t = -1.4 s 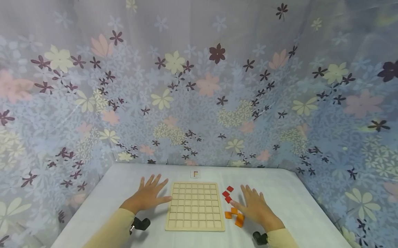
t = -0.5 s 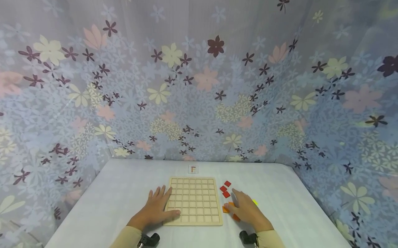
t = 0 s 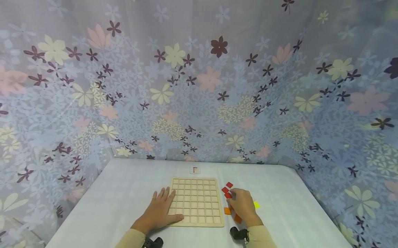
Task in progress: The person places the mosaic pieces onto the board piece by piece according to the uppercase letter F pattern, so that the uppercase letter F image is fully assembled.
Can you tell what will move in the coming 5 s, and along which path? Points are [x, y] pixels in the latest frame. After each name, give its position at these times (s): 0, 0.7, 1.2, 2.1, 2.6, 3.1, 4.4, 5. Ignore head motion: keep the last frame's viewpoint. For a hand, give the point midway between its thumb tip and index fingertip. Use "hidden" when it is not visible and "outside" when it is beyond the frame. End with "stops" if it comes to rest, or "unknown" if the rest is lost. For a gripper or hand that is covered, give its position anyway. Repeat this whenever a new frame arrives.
red square mosaic tile: [228, 196] [227, 195] [226, 190] [210, 184] [201, 182] [191, 185] [188, 186] [187, 186]
right hand: [233, 195] [231, 194] [229, 191] [215, 184] [205, 182] [196, 184] stops

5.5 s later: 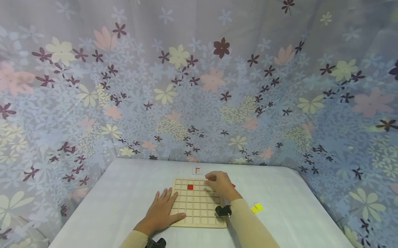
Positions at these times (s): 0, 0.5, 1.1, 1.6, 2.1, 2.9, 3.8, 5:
red square mosaic tile: [233, 185] [233, 185] [233, 185] [232, 186] [232, 186] [232, 186] [229, 185] [207, 184]
right hand: [210, 179] [226, 177] [237, 185] [237, 186] [237, 186] [237, 185] [234, 184] [211, 184]

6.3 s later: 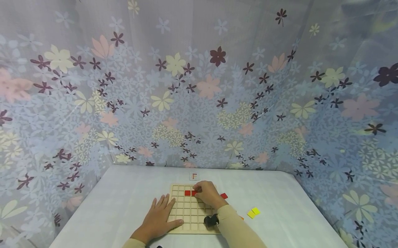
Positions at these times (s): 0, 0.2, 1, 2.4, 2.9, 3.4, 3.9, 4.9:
right hand: [199, 191] [199, 191] [199, 191] [210, 184] [224, 182] [227, 190] [228, 194] [227, 195]

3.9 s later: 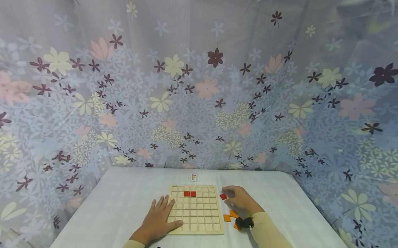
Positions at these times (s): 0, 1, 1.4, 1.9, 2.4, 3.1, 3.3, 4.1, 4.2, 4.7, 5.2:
red square mosaic tile: [223, 197] [223, 196] [223, 197] [222, 196] [223, 194] [218, 191] [215, 190] [206, 190] [205, 191] [199, 193] [199, 193]
right hand: [227, 194] [227, 195] [227, 196] [227, 194] [227, 192] [222, 189] [219, 188] [211, 188] [209, 188] [204, 191] [204, 191]

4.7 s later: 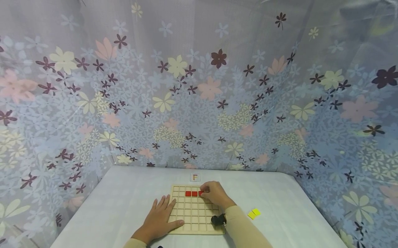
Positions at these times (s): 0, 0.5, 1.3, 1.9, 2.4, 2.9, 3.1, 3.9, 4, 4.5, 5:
right hand: [206, 191] [205, 191] [206, 190] [220, 185] [237, 192] [243, 199] [239, 203] [232, 215] [232, 215] [232, 214] [233, 209]

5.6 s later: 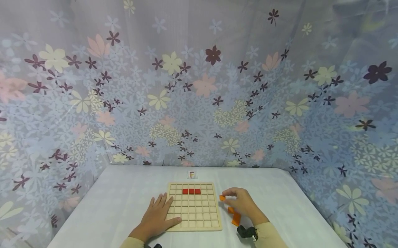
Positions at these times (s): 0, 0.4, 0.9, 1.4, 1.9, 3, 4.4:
orange square mosaic tile: [222, 198] [215, 196] [203, 194] [194, 197] [187, 197] stops
right hand: [227, 197] [220, 194] [208, 192] [199, 195] [192, 196] [190, 195] [203, 192]

